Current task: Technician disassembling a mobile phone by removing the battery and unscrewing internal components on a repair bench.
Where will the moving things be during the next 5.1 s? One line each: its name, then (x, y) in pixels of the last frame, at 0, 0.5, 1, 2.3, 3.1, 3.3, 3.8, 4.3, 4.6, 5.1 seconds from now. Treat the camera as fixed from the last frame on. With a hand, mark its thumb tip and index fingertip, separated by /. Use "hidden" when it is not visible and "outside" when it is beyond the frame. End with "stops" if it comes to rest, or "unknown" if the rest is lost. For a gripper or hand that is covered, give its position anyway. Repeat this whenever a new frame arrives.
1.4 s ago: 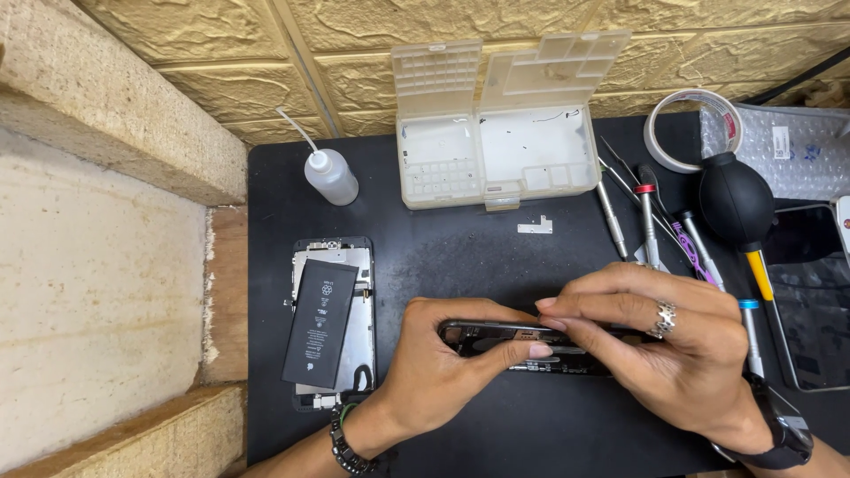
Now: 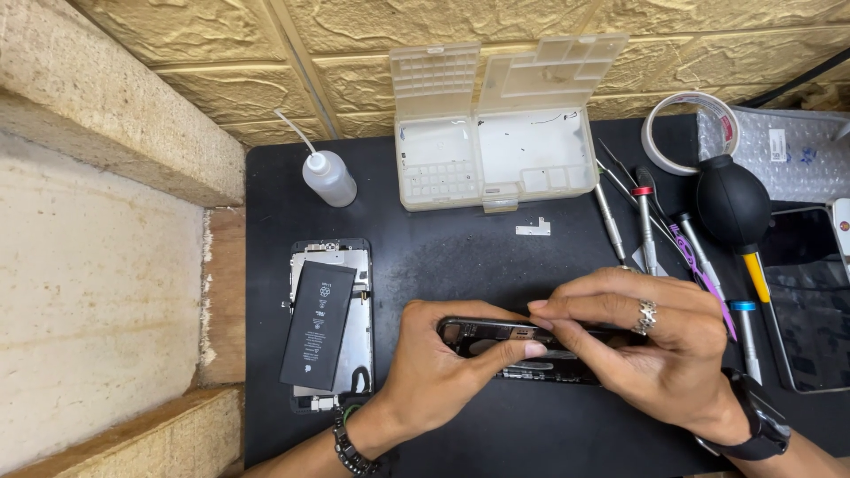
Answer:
opened black phone chassis: (545, 349) (531, 360) (534, 364) (535, 363) (537, 369) (535, 369) (538, 370) (514, 365) (500, 346) (513, 336)
small black SIM tray: hidden hidden hidden (538, 317) (434, 150) stops
left hand: (542, 344)/(538, 331) (547, 354)/(532, 350) (547, 359)/(535, 354) (541, 355)/(527, 347) (531, 361)/(506, 343) (530, 362)/(504, 344) (514, 360)/(501, 347) (515, 347)/(484, 359) (508, 319)/(480, 284) (480, 296)/(482, 254)
right hand: (542, 315)/(538, 308) (570, 299)/(548, 293) (554, 332)/(536, 321) (559, 324)/(554, 309) (442, 140)/(447, 133) (456, 130)/(453, 123) (452, 142)/(455, 142) (532, 273)/(510, 263) (542, 328)/(524, 294) (549, 318)/(538, 288)

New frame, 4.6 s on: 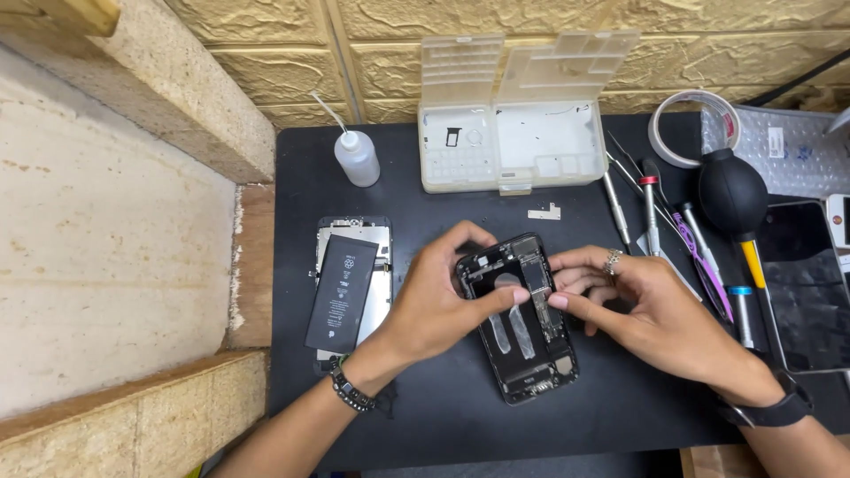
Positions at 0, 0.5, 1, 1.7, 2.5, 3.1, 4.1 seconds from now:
left hand: (527, 292)/(501, 261) (498, 274)/(501, 234) (503, 279)/(492, 232) (505, 279)/(493, 235) (487, 271)/(491, 238) (449, 200)/(444, 213) (387, 188)/(377, 237)
right hand: (556, 305)/(539, 274) (562, 297)/(552, 270) (565, 307)/(559, 272) (562, 304)/(563, 270) (556, 303)/(559, 274) (611, 271)/(623, 273) (596, 283)/(612, 284)

